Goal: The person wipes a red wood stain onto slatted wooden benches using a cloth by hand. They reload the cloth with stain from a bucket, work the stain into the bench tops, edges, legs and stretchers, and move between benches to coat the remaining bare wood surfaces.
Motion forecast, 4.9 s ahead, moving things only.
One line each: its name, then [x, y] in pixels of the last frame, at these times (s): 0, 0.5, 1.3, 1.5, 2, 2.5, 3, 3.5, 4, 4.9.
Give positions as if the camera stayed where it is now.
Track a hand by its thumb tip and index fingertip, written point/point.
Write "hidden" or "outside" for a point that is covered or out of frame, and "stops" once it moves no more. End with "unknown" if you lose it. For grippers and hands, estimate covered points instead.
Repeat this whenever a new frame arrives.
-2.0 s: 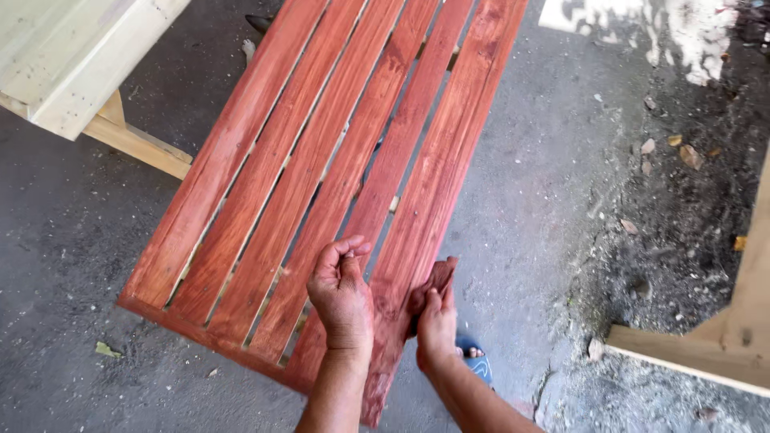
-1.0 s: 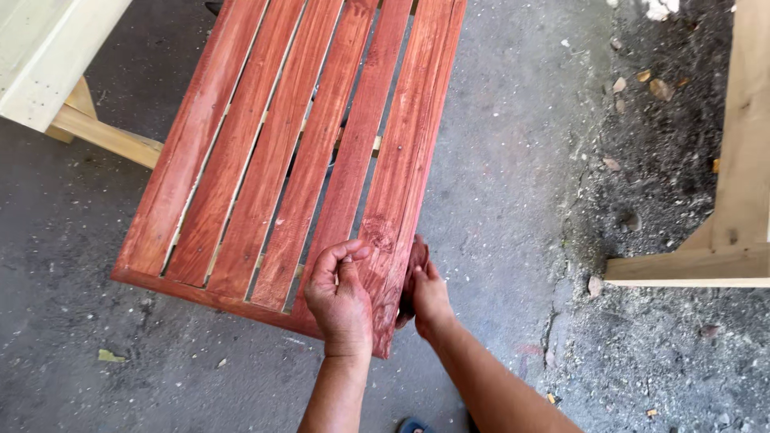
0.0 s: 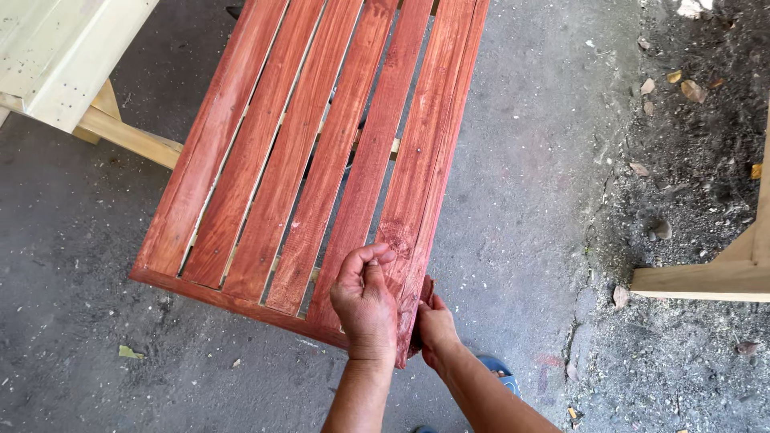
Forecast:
red-stained cloth: [423, 303] [446, 218] [439, 278] [426, 336] [408, 315] [456, 148] [391, 304] [402, 362] [354, 277] [302, 432]
left hand: [373, 260]/[384, 250] [369, 257]/[380, 245] [352, 272]/[361, 261] [353, 272]/[358, 259] [339, 262]/[346, 251] [313, 282]/[322, 270] [318, 276]/[324, 263] [358, 321]/[366, 350] [332, 275]/[314, 258] [307, 417]/[281, 412]
right hand: [417, 299]/[412, 289] [449, 217]/[456, 197] [426, 294]/[449, 273] [419, 347]/[438, 327] [428, 364]/[405, 349] [455, 179]/[450, 165] [393, 364]/[372, 349] [427, 363]/[410, 351] [359, 300]/[339, 242] [295, 408]/[291, 410]

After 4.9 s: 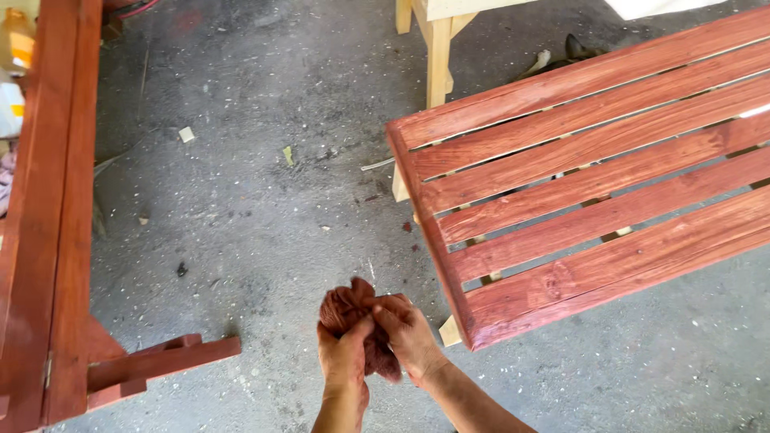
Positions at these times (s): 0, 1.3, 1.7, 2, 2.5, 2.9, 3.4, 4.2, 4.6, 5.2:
red-stained cloth: [359, 320] [494, 389] [503, 340] [485, 338] [492, 311] [473, 313] [481, 311] [456, 329] [463, 342] [461, 340]
left hand: [374, 316]/[357, 295] [500, 416]/[497, 374] [524, 391]/[512, 347] [491, 375]/[477, 325] [492, 360]/[494, 309] [482, 357]/[478, 304] [491, 349]/[476, 287] [461, 371]/[458, 326] [471, 372]/[466, 321] [465, 377]/[466, 337]
right hand: [374, 304]/[363, 301] [523, 366]/[505, 355] [519, 310]/[504, 303] [476, 304]/[465, 309] [513, 264]/[498, 258] [498, 259]/[482, 251] [492, 255]/[477, 241] [461, 293]/[453, 275] [464, 287]/[458, 272] [463, 302]/[458, 280]

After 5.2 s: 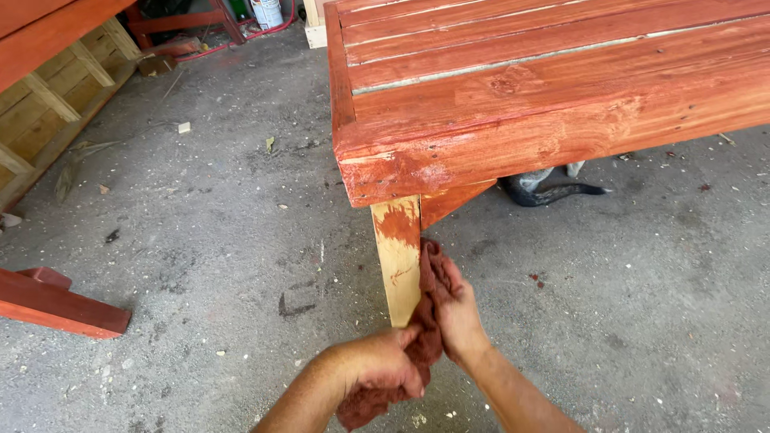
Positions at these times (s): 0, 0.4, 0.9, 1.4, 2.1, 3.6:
red-stained cloth: [421, 337] [426, 316] [426, 331] [456, 321] [435, 358] [452, 354]
left hand: [419, 393]/[434, 343] [439, 347]/[437, 309] [431, 386]/[435, 347] [449, 407]/[455, 364] [438, 412]/[436, 385] [467, 422]/[463, 395]
right hand: [427, 276]/[424, 248] [423, 226]/[413, 216] [425, 242]/[419, 227] [487, 297]/[475, 283] [422, 312]/[413, 292] [446, 299]/[438, 291]

